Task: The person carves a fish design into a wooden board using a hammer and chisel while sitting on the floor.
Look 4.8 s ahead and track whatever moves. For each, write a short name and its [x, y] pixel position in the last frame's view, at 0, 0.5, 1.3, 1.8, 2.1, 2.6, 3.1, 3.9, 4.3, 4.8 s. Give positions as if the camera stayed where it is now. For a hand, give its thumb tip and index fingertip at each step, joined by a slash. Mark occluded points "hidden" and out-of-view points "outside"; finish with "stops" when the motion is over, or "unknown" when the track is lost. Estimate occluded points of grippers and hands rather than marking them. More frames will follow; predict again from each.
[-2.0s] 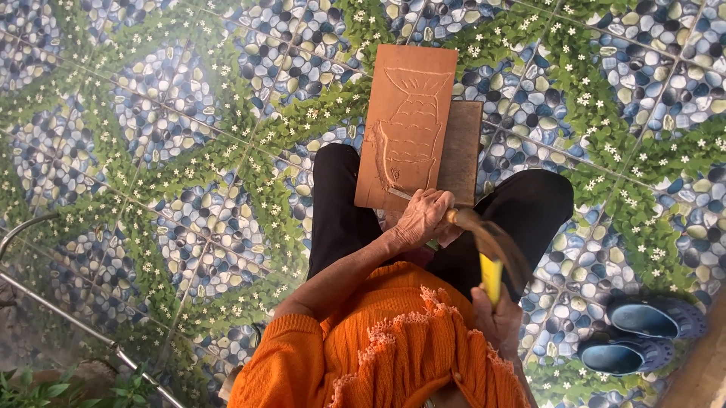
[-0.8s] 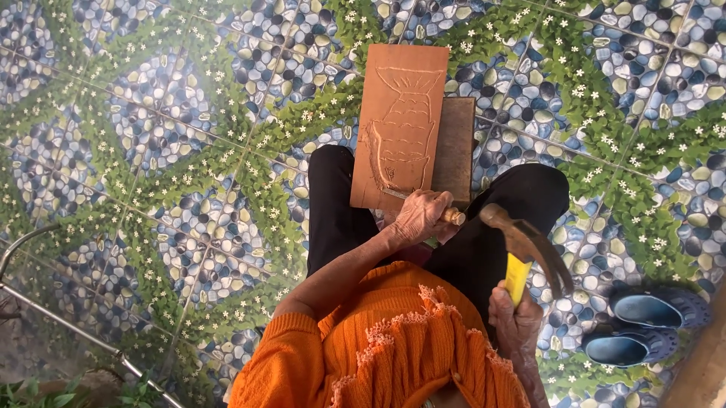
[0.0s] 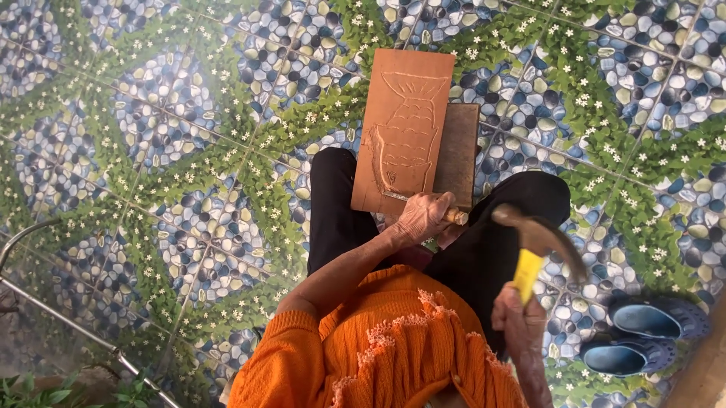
claw hammer with yellow handle: [529, 265] [546, 266] [552, 264] [519, 255] [507, 253] [505, 250] [502, 250] [502, 248] [498, 251] [494, 250]
wooden-handled chisel: [425, 206] [425, 205] [425, 206] [426, 208] [367, 170] [359, 190] [364, 194] [371, 171] [318, 182] [338, 169]
left hand: [455, 222]/[446, 207] [450, 212]/[443, 205] [456, 227]/[444, 207] [452, 231]/[447, 211] [400, 162]/[393, 161] [399, 194]/[382, 189] [384, 195]/[385, 193] [394, 169]/[389, 161] [336, 173]/[348, 155] [357, 174]/[341, 164]
right hand: [511, 290]/[502, 293] [516, 287]/[508, 303] [526, 287]/[519, 287] [501, 278]/[495, 287] [493, 277]/[487, 285] [491, 275]/[486, 284] [487, 275]/[484, 283] [490, 270]/[485, 282] [487, 272]/[482, 285] [482, 272]/[477, 287]

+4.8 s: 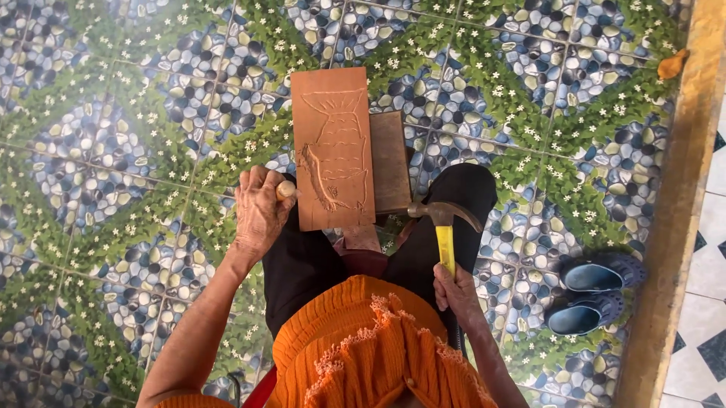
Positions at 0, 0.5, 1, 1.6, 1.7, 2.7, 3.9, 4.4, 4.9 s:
claw hammer with yellow handle: [446, 241] [443, 241] [444, 237] [448, 233] [448, 233] [450, 234] [444, 234] [379, 284] [367, 293]
wooden-handled chisel: [279, 193] [279, 193] [262, 186] [302, 192] [306, 188] [316, 158] [325, 177] [329, 233] [324, 238]
left hand: [300, 194]/[281, 188] [307, 186]/[288, 195] [294, 182]/[275, 178] [322, 199]/[320, 192] [330, 198]/[326, 190] [328, 169]/[318, 147] [332, 185]/[332, 177] [338, 238]/[337, 222] [336, 240]/[333, 232]
right hand: [439, 265]/[437, 280] [437, 265]/[435, 279] [438, 260]/[438, 273] [441, 258]/[440, 267] [442, 258]/[441, 267] [443, 260]/[441, 268] [438, 260]/[437, 270] [393, 299]/[394, 287] [386, 302]/[386, 291]

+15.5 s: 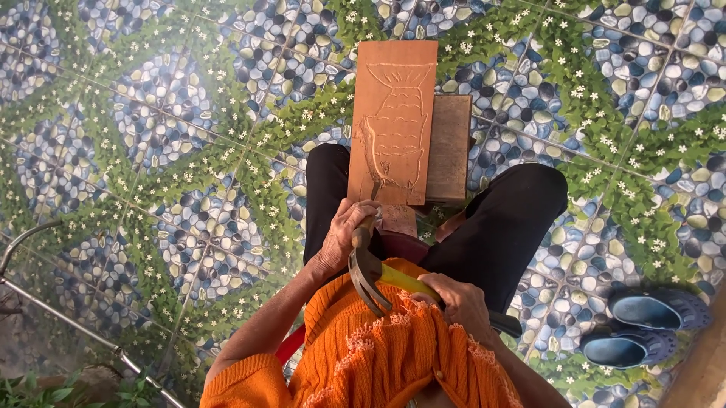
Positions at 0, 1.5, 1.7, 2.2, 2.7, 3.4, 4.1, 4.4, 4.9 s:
claw hammer with yellow handle: [397, 279] [395, 274] [398, 259] [440, 234] [441, 234] [403, 244] [411, 242] stops
wooden-handled chisel: [368, 215] [365, 208] [365, 204] [363, 199] [364, 198] [369, 195] stops
left hand: [376, 223]/[377, 213] [374, 211]/[375, 201] [375, 205]/[379, 197] [376, 200]/[376, 191] [377, 201]/[375, 190] [375, 204]/[378, 197] [373, 187]/[374, 195] [382, 206]/[383, 194] [376, 206]/[384, 191]
right hand: [414, 293]/[420, 284] [412, 294]/[415, 271] [416, 279]/[416, 268] [453, 258]/[440, 262] [454, 261]/[442, 255] [427, 264]/[420, 267] [437, 265]/[428, 267] [440, 258]/[428, 267] [433, 262]/[429, 267]

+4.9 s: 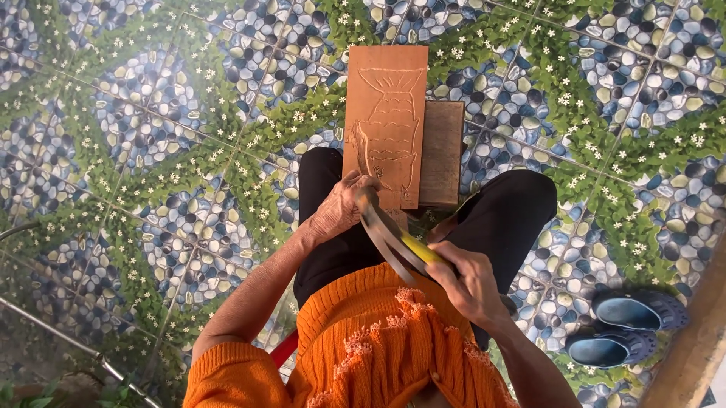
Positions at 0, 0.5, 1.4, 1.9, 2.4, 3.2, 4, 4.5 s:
claw hammer with yellow handle: [408, 244] [405, 227] [447, 225] [420, 245] [417, 243] [424, 239] [387, 283] [386, 273]
wooden-handled chisel: [365, 193] [366, 187] [362, 195] [367, 195] [367, 195] [365, 204] [363, 215] [362, 217]
left hand: [370, 205]/[378, 190] [375, 201]/[378, 188] [374, 200]/[376, 187] [372, 208]/[379, 191] [377, 207]/[378, 198] [370, 207]/[373, 205] [371, 222]/[374, 206] [369, 219]/[371, 213]
right hand: [427, 260]/[423, 265] [429, 246]/[424, 249] [461, 248]/[445, 256] [443, 262]/[430, 266] [434, 262]/[423, 261] [443, 260]/[432, 259] [408, 297]/[410, 283] [410, 286]/[408, 280]

